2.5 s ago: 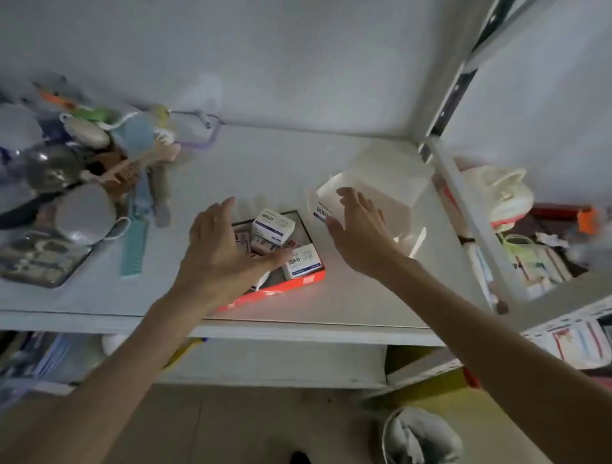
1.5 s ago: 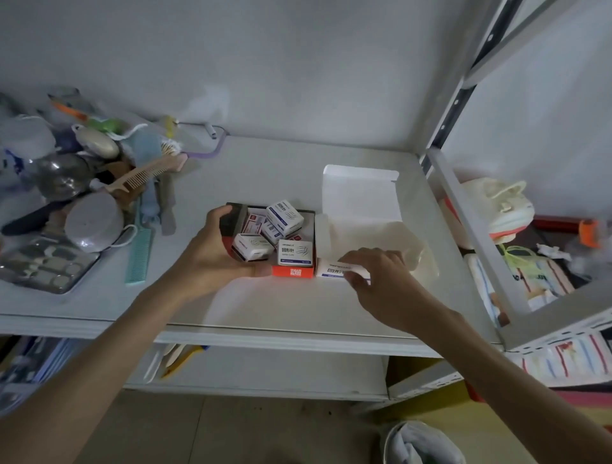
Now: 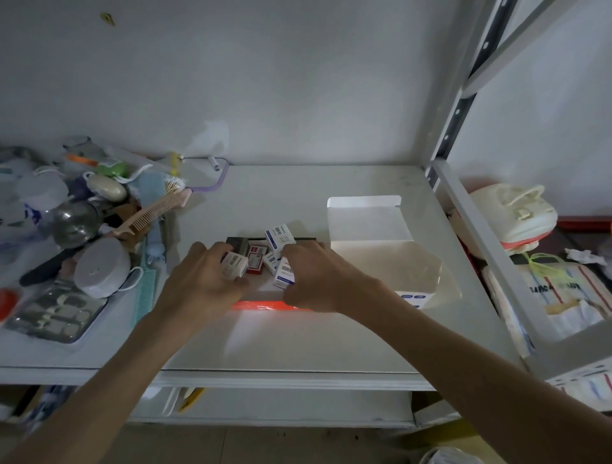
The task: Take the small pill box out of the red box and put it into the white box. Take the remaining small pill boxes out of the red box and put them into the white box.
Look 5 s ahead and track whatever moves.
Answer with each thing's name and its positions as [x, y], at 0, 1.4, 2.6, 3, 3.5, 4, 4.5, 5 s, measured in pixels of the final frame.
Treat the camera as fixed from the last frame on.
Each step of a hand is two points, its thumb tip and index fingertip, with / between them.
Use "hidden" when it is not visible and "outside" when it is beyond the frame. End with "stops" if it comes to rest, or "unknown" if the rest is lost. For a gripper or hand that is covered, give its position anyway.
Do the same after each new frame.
small white and blue pill box: [233, 265] [367, 263] [366, 289] [359, 293] [354, 293] stops
small white and blue pill box: [285, 274] [404, 282] [395, 288] [385, 295] stops
small white and blue pill box: [280, 238] [280, 238] [280, 238] [280, 238] [280, 238] [278, 239] [279, 228] [336, 236]
small white and blue pill box: [273, 261] [273, 261] [273, 261] [273, 261] [273, 261] [277, 261] [278, 259] [265, 240]
left hand: [251, 276]/[235, 245] [373, 278]/[368, 249] [378, 326]/[363, 275] [366, 306]/[361, 281] [261, 253]/[258, 243] [265, 265]/[262, 262] [288, 264]/[278, 248] [271, 251]/[260, 233]
right hand: [295, 286]/[292, 272] [408, 293]/[391, 267] [400, 294]/[384, 270] [391, 294]/[380, 286] [327, 235]/[296, 219] [258, 242]/[281, 219] [264, 243]/[269, 222] [343, 252]/[328, 217]

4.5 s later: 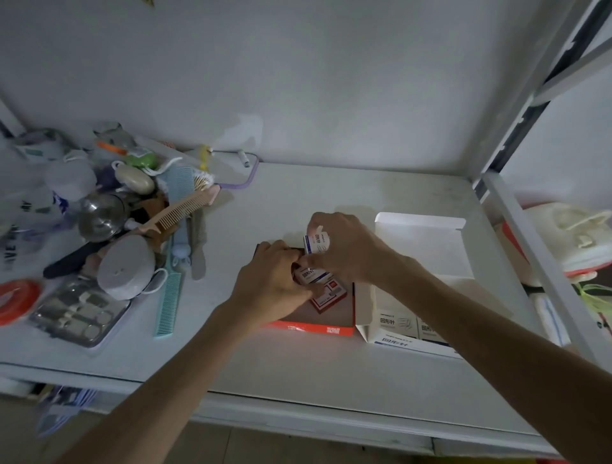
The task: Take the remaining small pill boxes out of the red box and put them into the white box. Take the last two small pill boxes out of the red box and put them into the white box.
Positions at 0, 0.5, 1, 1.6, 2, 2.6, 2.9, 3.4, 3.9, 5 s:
small white and blue pill box: [317, 241] [386, 259] [466, 303] [437, 304] [435, 304] [429, 300] stops
small white and blue pill box: [311, 274] [302, 255] [427, 296] [400, 296] [402, 299] [401, 298] [390, 296] stops
small red and white pill box: [285, 269] [285, 269] [285, 269] [285, 269] [285, 269] [285, 269] [286, 274] [287, 283] [279, 297] [275, 304]
small red and white pill box: [328, 295] [328, 295] [328, 295] [328, 295] [328, 295] [328, 295] [328, 295] [322, 294] [300, 297] [295, 307]
left hand: [325, 283]/[313, 262] [309, 268]/[297, 246] [424, 305]/[421, 283] [398, 307]/[407, 270] [434, 350]/[388, 308] [436, 361]/[398, 299] [289, 260]/[291, 246] [292, 303]/[289, 265] [280, 334]/[282, 282] [292, 338]/[286, 293]
right hand: [301, 257]/[306, 234] [394, 280]/[378, 238] [472, 324]/[451, 295] [447, 319]/[432, 307] [436, 325]/[427, 298] [455, 314]/[439, 283] [394, 261]/[360, 257] [331, 296]/[309, 280] [284, 309]/[288, 283] [296, 317]/[302, 316]

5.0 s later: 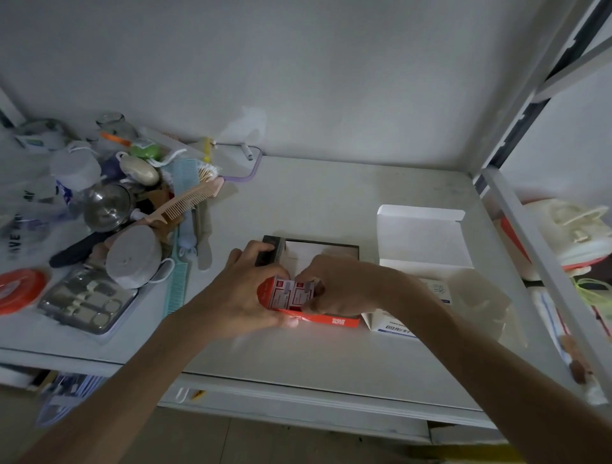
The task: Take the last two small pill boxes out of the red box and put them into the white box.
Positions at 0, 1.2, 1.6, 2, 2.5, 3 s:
left hand: [299, 326]/[293, 283] [259, 272]/[258, 252] [259, 275]/[260, 254] [255, 272]/[254, 255] [260, 272]/[263, 255] [270, 272]/[268, 252]
right hand: [303, 305]/[309, 304] [501, 297]/[479, 294] [473, 287]/[451, 292] [498, 292]/[478, 286] [486, 299]/[477, 289] [458, 283]/[472, 274]

